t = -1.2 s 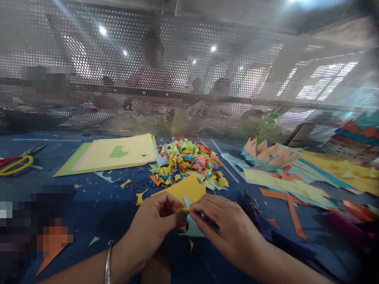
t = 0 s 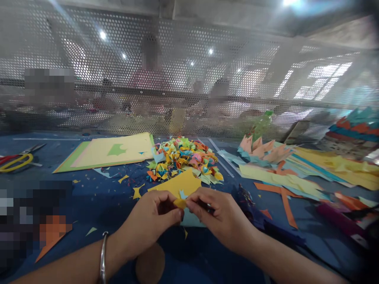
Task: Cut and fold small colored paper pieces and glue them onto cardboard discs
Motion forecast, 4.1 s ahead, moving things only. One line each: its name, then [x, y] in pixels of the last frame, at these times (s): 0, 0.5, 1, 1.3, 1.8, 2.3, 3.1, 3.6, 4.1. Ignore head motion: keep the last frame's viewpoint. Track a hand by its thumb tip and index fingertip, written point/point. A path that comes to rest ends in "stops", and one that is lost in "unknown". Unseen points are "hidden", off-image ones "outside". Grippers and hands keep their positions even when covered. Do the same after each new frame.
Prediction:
left hand: [186, 213]/[183, 217] [187, 210]/[182, 227] [184, 197]/[186, 205] [185, 198]/[188, 199] [183, 198]/[184, 198] [182, 199]/[187, 196] [186, 204]/[185, 202] [185, 203]/[185, 201] [180, 201]/[182, 199]
right hand: [189, 204]/[190, 213] [191, 203]/[193, 215] [192, 203]/[190, 210] [189, 209]/[186, 210] [189, 207]/[186, 209] [192, 203]/[189, 211] [197, 201]/[194, 203] [194, 207]/[189, 205] [193, 208]/[188, 210]

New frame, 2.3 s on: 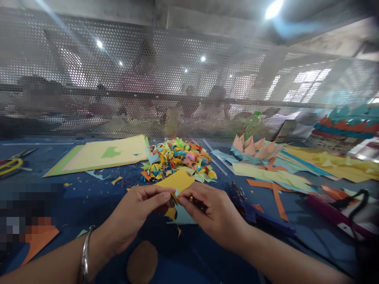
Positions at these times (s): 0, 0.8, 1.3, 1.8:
right hand: [183, 199]/[181, 207] [188, 196]/[185, 199] [185, 202]/[181, 201] [185, 204]/[180, 206]

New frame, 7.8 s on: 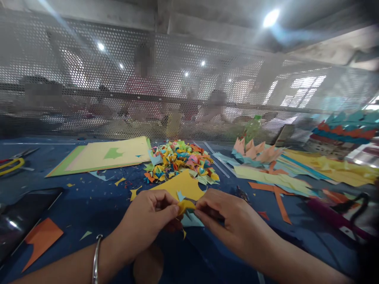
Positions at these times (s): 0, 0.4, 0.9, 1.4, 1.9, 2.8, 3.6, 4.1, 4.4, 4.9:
folded yellow and blue paper piece: [185, 207] [191, 211] [188, 207] [188, 207] [182, 216] [171, 255] stops
dark red thread snips: [208, 211] [208, 211] [208, 211] [208, 211] [208, 211] [207, 207] [212, 201] [209, 194] [207, 202] [208, 200]
light blue paper sheet: [192, 220] [192, 220] [192, 220] [192, 220] [192, 220] [192, 220] [192, 220] [192, 220] [192, 220] [195, 213]
left hand: [186, 207]/[180, 216] [191, 207]/[186, 219] [193, 211]/[180, 219] [193, 213]/[181, 221] [181, 195]/[177, 202] [179, 210]/[180, 206] [178, 209]/[177, 212] [176, 209]/[179, 212] [176, 207]/[179, 213] [185, 190]/[180, 183]
right hand: [199, 211]/[201, 219] [202, 213]/[205, 222] [196, 210]/[197, 222] [195, 213]/[198, 221] [196, 222]/[197, 229] [206, 209]/[206, 210] [208, 192]/[208, 199] [201, 198]/[200, 187] [198, 206]/[198, 205] [197, 202]/[201, 201]

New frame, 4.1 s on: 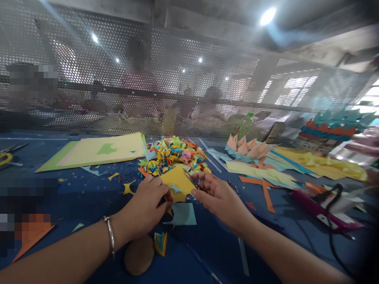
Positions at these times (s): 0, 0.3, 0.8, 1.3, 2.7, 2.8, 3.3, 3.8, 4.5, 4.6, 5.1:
dark red thread snips: [200, 187] [197, 194] [198, 192] [196, 190] [192, 194] [192, 194] [192, 194] [192, 196] stops
light blue paper sheet: [184, 215] [184, 215] [183, 202] [177, 196] [174, 193] [175, 194] [175, 196] [175, 200] [176, 202] [176, 202] [178, 206]
left hand: [168, 201]/[171, 205] [168, 200]/[171, 205] [176, 183]/[173, 177] [182, 195]/[177, 195] [181, 193]/[181, 193] [180, 193]/[180, 193] [177, 190]/[176, 198] [178, 195]/[174, 205] [179, 197]/[175, 207] [180, 198]/[174, 207] [182, 199]/[174, 212]
right hand: [192, 190]/[192, 180] [189, 198]/[190, 197] [188, 195]/[192, 193] [184, 195]/[189, 195] [187, 195]/[191, 203] [186, 195]/[191, 203] [188, 195]/[193, 205] [187, 198]/[193, 207] stops

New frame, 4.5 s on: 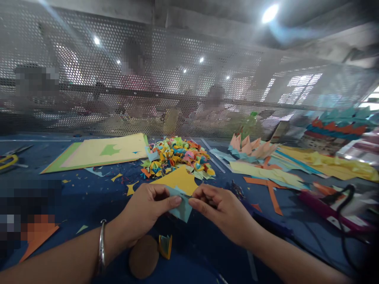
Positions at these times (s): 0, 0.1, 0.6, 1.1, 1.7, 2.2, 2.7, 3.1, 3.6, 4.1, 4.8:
light blue paper sheet: [181, 204] [181, 204] [182, 209] [183, 210] [184, 211] [184, 212] [185, 213] [185, 214] stops
left hand: [183, 199]/[179, 209] [184, 199]/[178, 209] [186, 201]/[178, 213] [186, 202]/[184, 212] [185, 201]/[178, 212] [185, 201]/[179, 211] [187, 202]/[178, 214] [187, 203]/[178, 214] [187, 202]/[180, 216] [187, 204]/[181, 217] [188, 202]/[185, 214]

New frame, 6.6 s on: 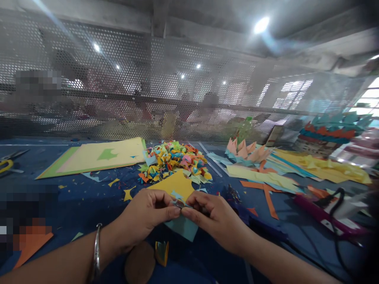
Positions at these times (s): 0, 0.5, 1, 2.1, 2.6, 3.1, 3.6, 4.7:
dark red thread snips: [189, 207] [188, 207] [188, 208] [191, 199] [190, 202] [190, 202] [193, 203] [186, 206]
light blue paper sheet: [184, 226] [180, 225] [179, 229] [172, 226] stops
thin light blue paper strip: hidden hidden hidden [166, 208] [169, 225] [168, 228] [170, 209] [186, 227]
left hand: [185, 212]/[176, 217] [183, 214]/[172, 213] [181, 218]/[170, 215] [173, 189]/[171, 193] [180, 206]/[176, 216] [180, 209]/[176, 218] [175, 196]/[172, 202] [187, 207]/[177, 214]
right hand: [183, 209]/[194, 218] [182, 210]/[192, 218] [182, 211]/[193, 220] [185, 200]/[191, 208] [184, 203]/[189, 212] [186, 203]/[191, 214] [188, 205]/[196, 209] [182, 210]/[186, 214]

